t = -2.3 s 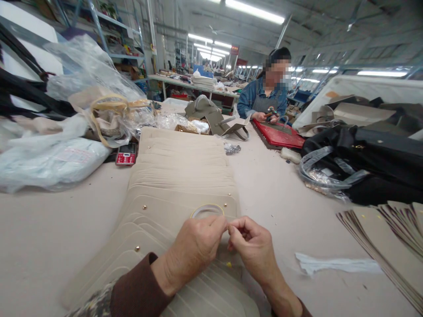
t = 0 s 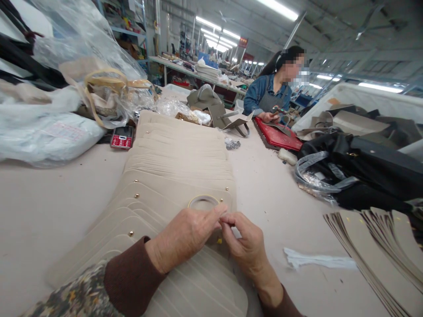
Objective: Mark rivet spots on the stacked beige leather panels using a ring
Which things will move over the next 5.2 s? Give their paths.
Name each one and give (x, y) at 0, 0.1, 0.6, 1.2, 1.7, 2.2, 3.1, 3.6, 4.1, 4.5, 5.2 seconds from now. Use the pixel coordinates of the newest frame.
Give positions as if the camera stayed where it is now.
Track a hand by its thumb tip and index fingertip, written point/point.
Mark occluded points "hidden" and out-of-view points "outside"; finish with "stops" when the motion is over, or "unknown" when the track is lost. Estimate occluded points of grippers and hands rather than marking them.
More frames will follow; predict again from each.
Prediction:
thin yellow tape roll: (203, 207) (204, 207) (199, 206) (191, 208) (190, 208) (188, 208) (202, 211) (199, 209) (192, 202) stops
left hand: (218, 224)/(226, 210) (216, 224)/(222, 217) (215, 219)/(213, 231) (201, 222)/(205, 226) (202, 223)/(206, 224) (205, 221)/(205, 225) (217, 227)/(226, 208) (213, 221)/(214, 227) (204, 216)/(206, 220) stops
right hand: (226, 224)/(219, 226) (227, 224)/(221, 229) (219, 217)/(221, 225) (224, 213)/(222, 217) (219, 229)/(218, 237) (221, 232)/(219, 237) (225, 225)/(219, 222) (223, 223)/(218, 225) (223, 212)/(221, 217) (223, 211)/(221, 216) (227, 213)/(226, 215)

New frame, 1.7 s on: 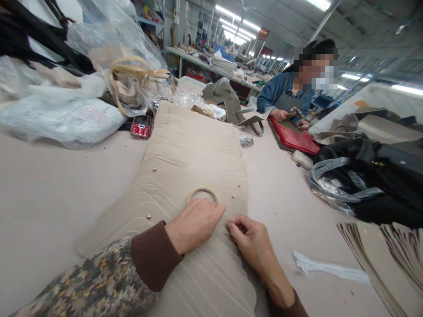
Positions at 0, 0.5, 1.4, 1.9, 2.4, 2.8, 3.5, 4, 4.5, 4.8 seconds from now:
thin yellow tape roll: (202, 200) (201, 199) (216, 204) (213, 202) (205, 195) (204, 195) (203, 195) (201, 182) (204, 185) (203, 185)
left hand: (213, 216)/(217, 217) (217, 214)/(216, 218) (229, 221)/(239, 204) (225, 215)/(227, 221) (216, 209)/(217, 213) (215, 209)/(218, 213) (214, 208)/(218, 213) (210, 194)/(214, 198) (215, 198)/(215, 203) (214, 198)/(215, 203)
right hand: (230, 223)/(228, 232) (232, 227)/(229, 231) (238, 221)/(232, 216) (236, 218)/(231, 220) (235, 208)/(232, 212) (235, 207)/(232, 212) (239, 209)/(237, 211) (233, 212)/(228, 215) (236, 219)/(234, 215) (234, 224)/(231, 227)

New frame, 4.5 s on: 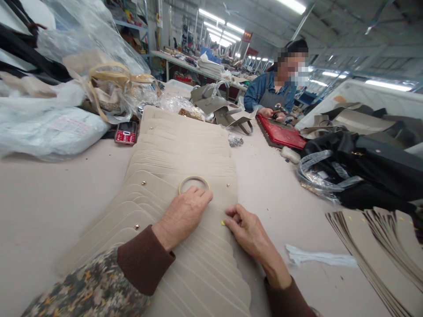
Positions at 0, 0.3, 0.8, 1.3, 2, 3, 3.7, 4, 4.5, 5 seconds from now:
thin yellow tape roll: (194, 188) (194, 189) (208, 201) (210, 205) (211, 202) (197, 195) (200, 191) (205, 202) (209, 203) (210, 200)
left hand: (205, 201)/(207, 206) (205, 201)/(206, 206) (217, 211)/(224, 211) (222, 220)/(231, 210) (223, 217)/(223, 225) (208, 209)/(210, 215) (209, 205)/(212, 210) (219, 214)/(230, 196) (220, 217)/(222, 218) (222, 213)/(221, 220)
right hand: (228, 220)/(226, 216) (227, 225)/(223, 228) (225, 225)/(221, 230) (230, 219)/(224, 221) (233, 210)/(234, 216) (232, 208)/(235, 207) (231, 225)/(228, 233) (233, 214)/(228, 211) (232, 217)/(225, 222) (234, 204)/(235, 210)

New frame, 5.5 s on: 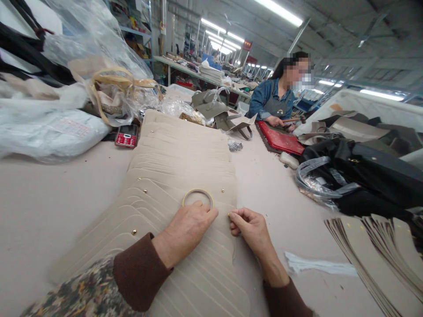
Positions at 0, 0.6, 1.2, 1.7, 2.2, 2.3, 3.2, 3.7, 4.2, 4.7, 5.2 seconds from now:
thin yellow tape roll: (197, 202) (196, 202) (192, 201) (206, 209) (206, 210) (207, 210) (190, 193) (191, 201) (190, 202) (189, 203) (204, 201)
left hand: (208, 219)/(209, 223) (206, 216)/(208, 222) (198, 214)/(213, 216) (214, 218)/(234, 208) (219, 224)/(230, 209) (219, 225)/(230, 213) (200, 207)/(204, 210) (201, 215)/(205, 219) (202, 215)/(205, 219) (202, 215)/(205, 219) (214, 217)/(221, 213)
right hand: (230, 212)/(230, 217) (233, 216)/(233, 219) (229, 221)/(224, 225) (228, 218)/(224, 220) (228, 224)/(220, 222) (228, 224)/(221, 226) (227, 207)/(226, 210) (221, 223)/(221, 228) (221, 223)/(217, 224) (222, 225)/(218, 228) (223, 225)/(222, 239)

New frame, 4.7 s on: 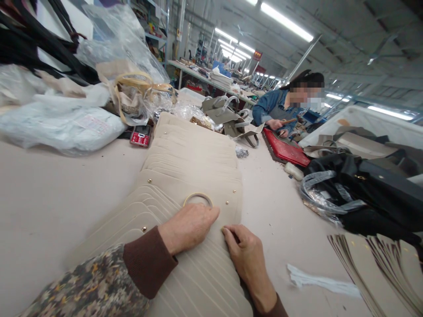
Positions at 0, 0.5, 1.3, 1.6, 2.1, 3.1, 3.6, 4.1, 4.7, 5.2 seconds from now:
thin yellow tape roll: (197, 205) (212, 204) (211, 209) (215, 210) (201, 204) (206, 199) (212, 211) (214, 211) (214, 210) (200, 204)
left hand: (209, 218)/(211, 223) (221, 221)/(228, 219) (221, 222)/(221, 227) (224, 223)/(224, 231) (210, 220)/(213, 224) (217, 213)/(217, 218) (227, 222)/(238, 207) (224, 224)/(225, 225) (225, 220)/(223, 225) (211, 218)/(212, 224)
right hand: (227, 231)/(223, 233) (228, 231)/(226, 244) (234, 228)/(225, 229) (235, 214)/(233, 222) (228, 216)/(224, 219) (229, 231)/(227, 239) (239, 220)/(234, 217) (235, 226)/(227, 228) (240, 214)/(238, 219) (235, 225)/(234, 229)

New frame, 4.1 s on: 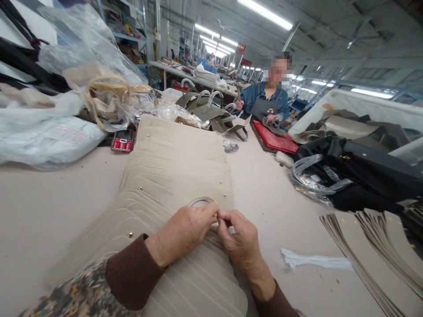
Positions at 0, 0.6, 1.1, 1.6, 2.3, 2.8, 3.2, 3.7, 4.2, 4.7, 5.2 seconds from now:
thin yellow tape roll: (202, 208) (202, 207) (189, 202) (189, 203) (190, 201) (201, 203) (202, 208) (204, 204) (190, 200) stops
left hand: (213, 219)/(215, 220) (213, 215)/(212, 221) (201, 215)/(202, 221) (199, 215)/(203, 221) (200, 214)/(204, 219) (212, 216)/(221, 207) (215, 224)/(224, 206) (217, 216)/(216, 223) (200, 215)/(202, 220) stops
right hand: (224, 220)/(216, 223) (229, 207)/(229, 212) (225, 219)/(226, 223) (224, 219)/(223, 216) (223, 219)/(219, 221) (227, 214)/(225, 218) (223, 221)/(216, 222) (223, 211)/(223, 215) (226, 212)/(228, 215) (220, 208)/(220, 214) (223, 212)/(221, 215)

